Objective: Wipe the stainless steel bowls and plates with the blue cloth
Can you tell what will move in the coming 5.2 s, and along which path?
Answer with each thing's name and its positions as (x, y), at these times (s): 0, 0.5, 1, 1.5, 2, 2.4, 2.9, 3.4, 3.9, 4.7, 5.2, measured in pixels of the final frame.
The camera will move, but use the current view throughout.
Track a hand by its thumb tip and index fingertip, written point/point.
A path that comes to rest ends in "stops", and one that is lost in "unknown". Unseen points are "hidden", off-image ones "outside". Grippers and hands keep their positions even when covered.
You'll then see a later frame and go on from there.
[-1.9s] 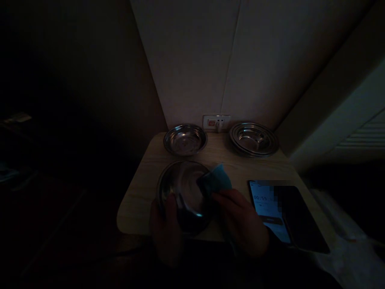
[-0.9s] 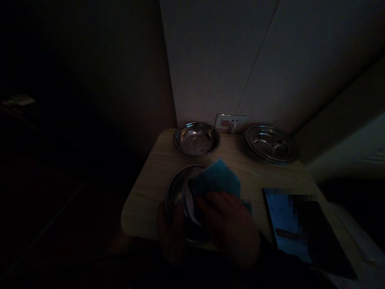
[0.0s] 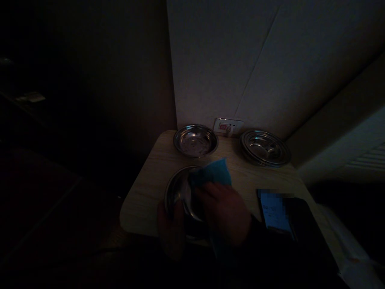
stainless steel bowl: (189, 202) (192, 203) (190, 202) (186, 202) (184, 206) (185, 205) (184, 206) (190, 205) (189, 212) (192, 209) (192, 204)
blue cloth: (213, 177) (211, 170) (221, 189) (206, 177) (206, 187) (207, 186) (201, 177) (192, 164) (198, 179) (193, 167) (204, 162)
right hand: (197, 199)/(191, 194) (214, 179)/(205, 175) (218, 212)/(207, 203) (189, 209)/(183, 199) (192, 205)/(185, 196) (194, 204)/(185, 194) (192, 201)/(186, 193) (192, 195)/(182, 191) (191, 202)/(180, 198) (194, 195)/(184, 192) (209, 169)/(200, 165)

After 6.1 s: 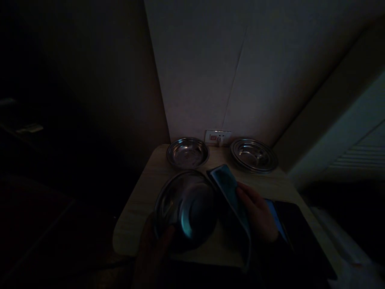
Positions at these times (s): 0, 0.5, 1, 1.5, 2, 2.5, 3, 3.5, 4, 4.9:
stainless steel bowl: (186, 210) (191, 208) (192, 209) (197, 207) (201, 206) (199, 206) (189, 207) (198, 208) (194, 206) (199, 209)
blue cloth: (231, 197) (230, 199) (205, 183) (207, 171) (206, 165) (208, 158) (206, 185) (202, 169) (205, 171) (222, 195)
left hand: (174, 219)/(162, 207) (176, 218)/(172, 208) (185, 216)/(182, 208) (191, 214)/(191, 209) (198, 214)/(198, 209) (192, 221)/(195, 216) (186, 216)/(183, 213) (192, 213)/(193, 214) (186, 213)/(187, 214) (188, 220)/(184, 213)
right hand: (237, 188)/(233, 184) (237, 194)/(233, 194) (210, 219)/(199, 202) (209, 203)/(196, 193) (209, 200)/(195, 196) (209, 193)/(193, 191) (211, 212)/(197, 203) (214, 204)/(199, 199) (207, 207)/(195, 205) (223, 179)/(215, 176)

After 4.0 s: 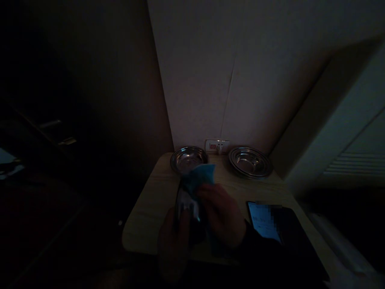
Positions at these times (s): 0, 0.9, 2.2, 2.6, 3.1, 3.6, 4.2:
stainless steel bowl: (192, 209) (196, 212) (208, 214) (209, 219) (220, 233) (218, 235) (203, 221)
blue cloth: (200, 178) (216, 199) (209, 174) (212, 185) (223, 213) (223, 215) (219, 196)
left hand: (184, 214)/(186, 217) (186, 220)/(183, 216) (200, 216)/(200, 210) (208, 221)/(205, 210) (217, 216)/(213, 214) (214, 216)/(212, 212) (196, 224)/(198, 217)
right hand: (202, 208)/(191, 206) (216, 185)/(210, 183) (214, 214)/(201, 207) (221, 210)/(209, 198) (250, 226)/(246, 227) (276, 209)/(267, 209) (220, 222)/(212, 210)

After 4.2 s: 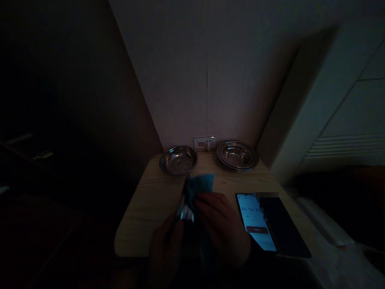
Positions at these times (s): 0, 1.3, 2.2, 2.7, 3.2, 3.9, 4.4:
stainless steel bowl: (189, 214) (179, 215) (178, 213) (173, 215) (179, 210) (178, 207) (177, 209)
blue cloth: (200, 189) (179, 174) (198, 190) (180, 187) (182, 174) (177, 167) (175, 169)
left hand: (180, 218)/(185, 210) (171, 218)/(179, 222) (159, 226)/(164, 216) (161, 219)/(166, 213) (167, 220)/(173, 214) (167, 214)/(172, 208) (165, 215)/(172, 208)
right hand: (202, 213)/(194, 202) (176, 208)/(168, 205) (202, 185)/(200, 183) (183, 218)/(174, 210) (179, 212)/(171, 208) (177, 198)/(169, 199) (177, 198)/(168, 198)

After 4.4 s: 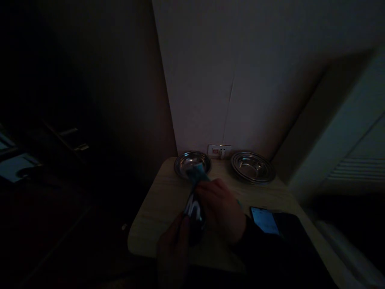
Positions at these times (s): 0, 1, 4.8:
stainless steel bowl: (195, 214) (192, 227) (185, 215)
blue cloth: (199, 174) (199, 193) (208, 201)
left hand: (185, 218)/(189, 212) (186, 214)/(190, 211) (172, 211)/(178, 209)
right hand: (200, 203)/(190, 202) (204, 211)/(192, 209) (191, 222)/(183, 217)

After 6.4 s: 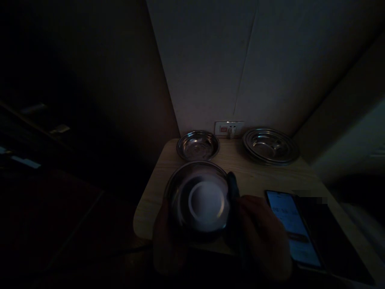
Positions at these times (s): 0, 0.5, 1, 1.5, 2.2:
stainless steel bowl: (199, 201) (193, 199) (198, 196) (202, 207) (207, 203)
blue cloth: (236, 209) (219, 180) (221, 186) (225, 184) (222, 166)
left hand: (167, 197)/(178, 189) (183, 215)/(175, 205) (185, 208)/(191, 211) (193, 216)/(197, 219) (193, 236)/(189, 222)
right hand: (241, 208)/(234, 199) (206, 218)/(195, 208) (211, 204)/(202, 197) (223, 199)/(211, 192) (226, 186)/(216, 180)

